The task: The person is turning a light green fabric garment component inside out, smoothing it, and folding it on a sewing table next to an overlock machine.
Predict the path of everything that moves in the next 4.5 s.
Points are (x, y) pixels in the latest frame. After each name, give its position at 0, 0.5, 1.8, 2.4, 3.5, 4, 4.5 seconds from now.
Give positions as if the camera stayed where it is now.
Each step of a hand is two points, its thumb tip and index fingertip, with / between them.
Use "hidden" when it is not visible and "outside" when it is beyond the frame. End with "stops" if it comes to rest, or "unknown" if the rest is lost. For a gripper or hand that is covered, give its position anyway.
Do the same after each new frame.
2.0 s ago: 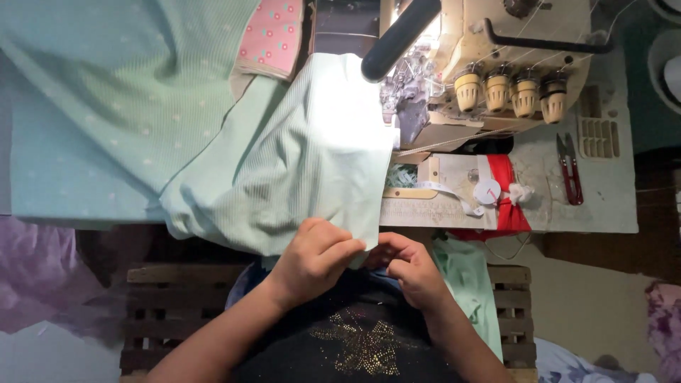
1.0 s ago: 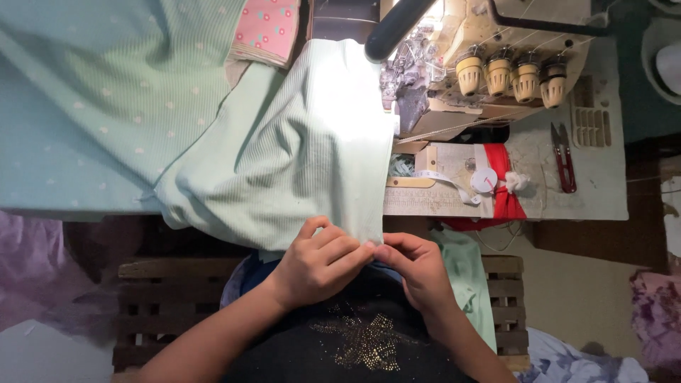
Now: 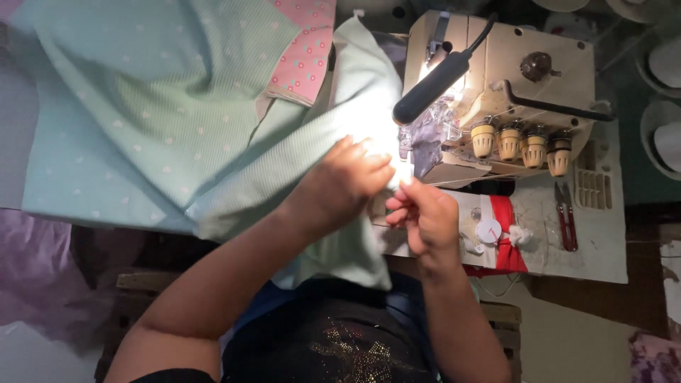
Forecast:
light green ribbed garment piece: (314, 160) (296, 195) (416, 339) outside outside hidden (183, 298)
left hand: (384, 181)/(393, 171) (374, 228)/(372, 203) (424, 349)/(434, 265) outside (383, 374)/(395, 362) unknown
right hand: (406, 181)/(403, 197) (404, 197)/(391, 193) (452, 328)/(435, 287) (545, 335)/(524, 307) outside/(425, 366) outside (342, 367)/(349, 320)

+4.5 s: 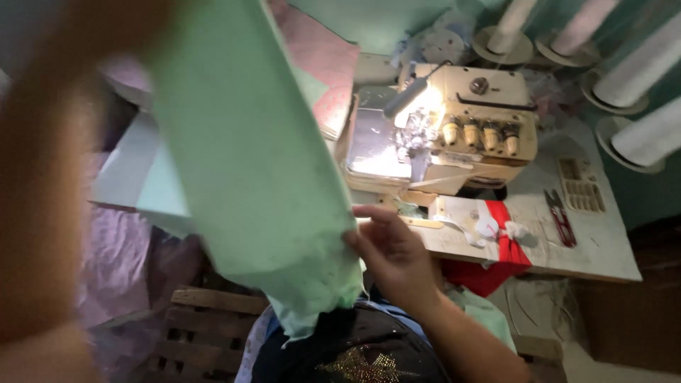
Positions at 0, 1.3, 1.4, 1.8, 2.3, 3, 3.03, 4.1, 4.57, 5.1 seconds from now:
light green ribbed garment piece: (261, 176) (366, 203) (364, 199) (364, 183) (365, 188) (365, 176) (365, 176) (369, 163) (374, 156) (359, 172)
right hand: (349, 237)/(354, 210) (381, 259)/(379, 257) (384, 245)/(384, 244) (398, 189)/(398, 193) (383, 250)/(379, 252) (384, 232)/(383, 241) (384, 233)/(385, 244) (400, 211)/(405, 197) (412, 161)/(418, 155) (381, 282)/(372, 280)

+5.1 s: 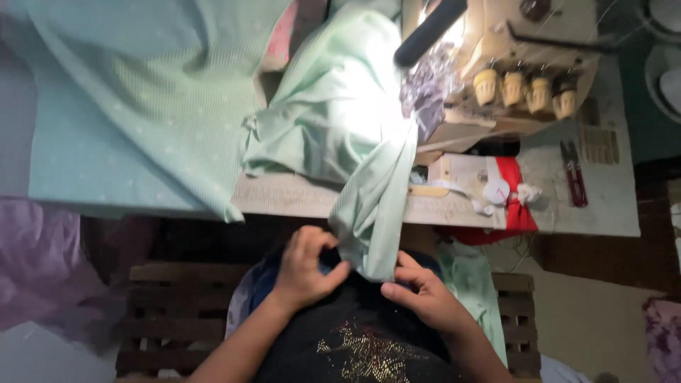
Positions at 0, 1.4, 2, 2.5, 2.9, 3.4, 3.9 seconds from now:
light green ribbed garment piece: (346, 133) (394, 273) (400, 249) (378, 217) (368, 157) (363, 105) (354, 67)
left hand: (345, 260)/(328, 247) outside (365, 234)/(409, 222) (350, 229)/(322, 188) (349, 163)/(327, 121) (343, 60)/(334, 19) outside
right hand: (383, 285)/(370, 277) outside outside outside (414, 370)/(417, 364) (396, 261)/(398, 241) (403, 177)/(401, 162)

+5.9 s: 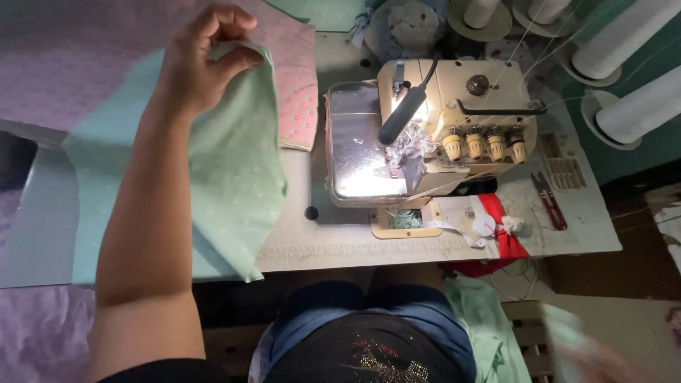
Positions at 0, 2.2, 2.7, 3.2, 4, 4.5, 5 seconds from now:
light green dotted fabric piece: (208, 170) hidden (312, 248) (310, 245) (301, 254) (313, 251) (317, 242)

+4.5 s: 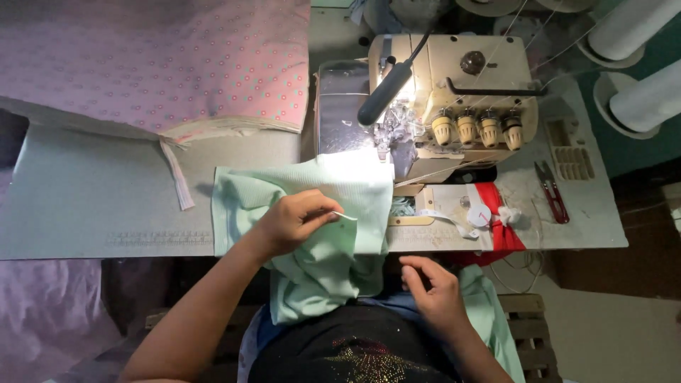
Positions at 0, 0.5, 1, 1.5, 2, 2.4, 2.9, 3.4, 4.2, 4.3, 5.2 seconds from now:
light green dotted fabric piece: (309, 239) (313, 227) (305, 234) (310, 234) (333, 217) (330, 220) (329, 210) (322, 198) (307, 183) (300, 172) (289, 219)
left hand: (334, 219)/(340, 216) (320, 222)/(318, 226) (317, 210)/(320, 208) (367, 181)/(370, 176) (389, 152)/(388, 145) (377, 144)/(372, 142) (366, 132)/(360, 143) (359, 92)/(353, 93) (348, 228)/(360, 217) (344, 215)/(359, 204) (370, 251)/(360, 215)
right hand: (407, 273)/(401, 261) (390, 273)/(411, 286) (387, 274)/(379, 284) (353, 276)/(349, 271) (377, 231)/(388, 237) (383, 230)/(382, 230) (388, 232)/(390, 235) (382, 204)/(384, 199) (385, 261)/(381, 262) (382, 247)/(377, 248) (388, 184)/(376, 195)

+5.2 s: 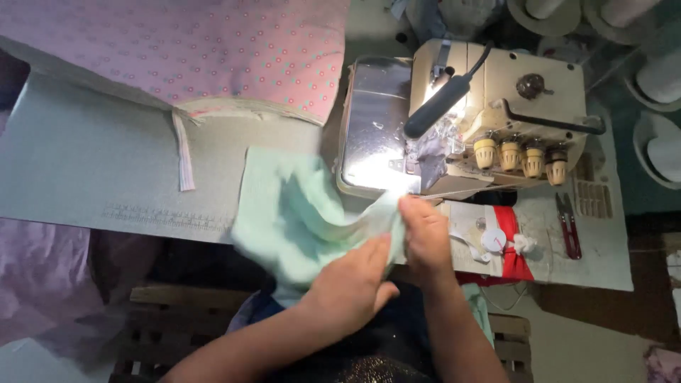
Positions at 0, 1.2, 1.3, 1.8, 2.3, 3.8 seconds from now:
light green dotted fabric piece: (303, 223) (331, 232) (335, 250) (315, 293) (324, 225) (306, 216)
left hand: (385, 271)/(379, 231) (302, 142)/(322, 133) (315, 188)/(345, 180) (255, 235)/(278, 216) unknown
right hand: (414, 202)/(398, 211) (374, 321)/(365, 310) (378, 296)/(374, 291) (391, 309)/(391, 314) (580, 283)/(591, 268) (387, 286)/(382, 285)

